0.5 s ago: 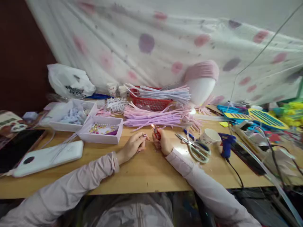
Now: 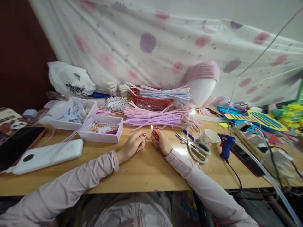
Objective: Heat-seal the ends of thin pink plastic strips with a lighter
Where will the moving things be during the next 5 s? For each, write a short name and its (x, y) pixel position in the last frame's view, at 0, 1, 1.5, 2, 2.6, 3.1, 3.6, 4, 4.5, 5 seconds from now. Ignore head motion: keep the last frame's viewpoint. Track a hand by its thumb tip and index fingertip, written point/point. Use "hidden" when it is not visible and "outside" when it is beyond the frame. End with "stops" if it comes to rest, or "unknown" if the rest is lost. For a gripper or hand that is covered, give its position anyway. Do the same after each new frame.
red lighter: (155, 134) (165, 127) (167, 127) (164, 129) (166, 127) (165, 129) (167, 126) (163, 130) (170, 125) (166, 129)
left hand: (146, 135)/(148, 139) (147, 135)/(149, 140) (147, 136)/(149, 141) (147, 136)/(149, 141) (148, 136)/(149, 141) (148, 137)/(149, 141) (149, 138)/(150, 143) stops
right hand: (154, 129)/(154, 139) (166, 122)/(164, 130) (166, 122)/(166, 130) (163, 123)/(163, 132) (166, 122)/(166, 130) (165, 122)/(164, 132) (167, 122)/(166, 130) (164, 123)/(163, 133) (169, 120)/(168, 128) (165, 123)/(165, 132)

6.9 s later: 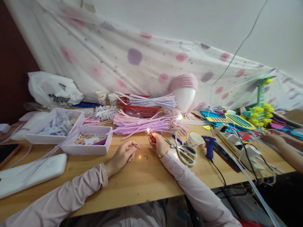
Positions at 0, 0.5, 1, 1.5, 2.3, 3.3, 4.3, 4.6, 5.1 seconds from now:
red lighter: (152, 138) (161, 132) (156, 136) (156, 136) (151, 138) (161, 133) (158, 134) (154, 136) (153, 138)
thin pink plastic strip: (137, 146) (137, 146) (137, 145) (136, 145) (136, 145) (135, 144) (119, 143) (104, 123) (91, 129)
left hand: (139, 145)/(138, 149) (138, 146)/(138, 149) (138, 145)/(137, 148) (139, 145)/(137, 149) (138, 145)/(136, 149) (136, 142)/(136, 146) (119, 140)/(120, 145) (104, 125)/(104, 129) (90, 132)/(90, 132)
right hand: (151, 133)/(152, 141) (160, 128)/(160, 134) (155, 130)/(156, 138) (155, 131)/(155, 139) (151, 133)/(151, 141) (162, 125)/(158, 135) (156, 126)/(156, 137) (154, 128)/(153, 140) (153, 129)/(151, 142)

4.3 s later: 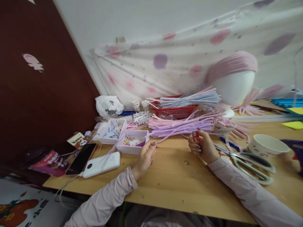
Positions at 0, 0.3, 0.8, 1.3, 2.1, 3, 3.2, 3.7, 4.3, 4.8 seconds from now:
red lighter: (197, 137) (193, 141) (192, 142) (192, 142) (192, 142) (191, 143) (191, 143) (193, 140) (196, 141) (205, 138)
thin pink plastic strip: (156, 146) (142, 128) (133, 134) (129, 129) hidden hidden hidden hidden hidden hidden
thin pink plastic strip: hidden hidden hidden hidden hidden (120, 134) (120, 134) (136, 125) (182, 141) (178, 142)
left hand: (156, 143)/(157, 149) (142, 131)/(142, 134) (132, 136)/(132, 136) (128, 133)/(131, 130) (134, 140)/(133, 142) (119, 136)/(120, 138) (119, 136)/(119, 138) (138, 127)/(138, 127) (179, 143)/(180, 145) (175, 143)/(177, 144)
right hand: (194, 129)/(195, 142) (192, 132)/(193, 145) (190, 132)/(190, 146) (189, 133)/(189, 145) (189, 133)/(190, 146) (188, 134)/(190, 148) (188, 135)/(189, 148) (188, 139)/(186, 146) (184, 140)/(184, 141) (191, 134)/(194, 135)

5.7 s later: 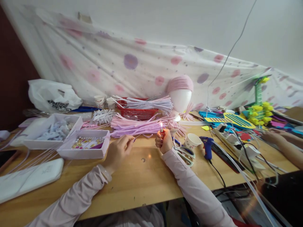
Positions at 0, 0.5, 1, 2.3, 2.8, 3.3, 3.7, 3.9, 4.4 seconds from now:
red lighter: (162, 134) (161, 134) (160, 135) (156, 138) (151, 141) (153, 139) (161, 135) stops
right hand: (161, 130)/(161, 136) (161, 130)/(161, 136) (160, 130)/(159, 137) (155, 133)/(154, 141) (150, 135)/(150, 145) (152, 134)/(152, 143) (160, 130)/(160, 137) stops

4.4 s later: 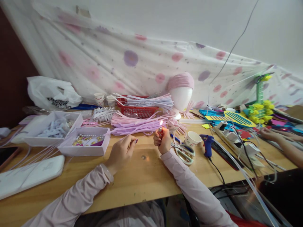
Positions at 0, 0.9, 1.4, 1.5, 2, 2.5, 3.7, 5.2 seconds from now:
red lighter: (161, 133) (159, 135) (156, 136) (155, 136) (155, 136) (163, 132) (153, 138) (152, 138)
left hand: (135, 141)/(136, 143) (134, 141)/(136, 142) (134, 140)/(135, 142) (134, 141)/(135, 142) (134, 141)/(136, 142) (134, 141)/(135, 142) (134, 140)/(135, 142) (131, 138)/(135, 135)
right hand: (160, 128)/(159, 136) (159, 128)/(158, 137) (156, 130)/(154, 139) (154, 131)/(153, 140) (155, 131)/(154, 140) (163, 126)/(161, 135) (152, 131)/(151, 141) (153, 130)/(151, 142)

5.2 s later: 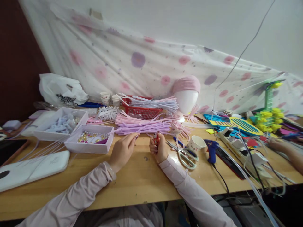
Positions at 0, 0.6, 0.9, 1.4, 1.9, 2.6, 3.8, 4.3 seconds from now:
red lighter: (156, 140) (155, 141) (159, 139) (160, 139) (152, 142) (173, 132) (159, 137) (158, 139)
thin pink plastic strip: (138, 136) (137, 136) (138, 137) (138, 137) (139, 138) (140, 138) (141, 142) (139, 137)
left hand: (134, 139)/(139, 136) (134, 138)/(136, 141) (135, 139)/(136, 143) (135, 140)/(136, 143) (136, 141)/(137, 143) (137, 141)/(139, 142) (139, 142)/(142, 146) (136, 140)/(139, 141)
right hand: (157, 132)/(154, 143) (155, 134)/(154, 144) (159, 133)/(158, 142) (159, 134)/(159, 142) (151, 136)/(150, 146) (173, 127)/(171, 135) (150, 134)/(151, 136) (160, 130)/(155, 141)

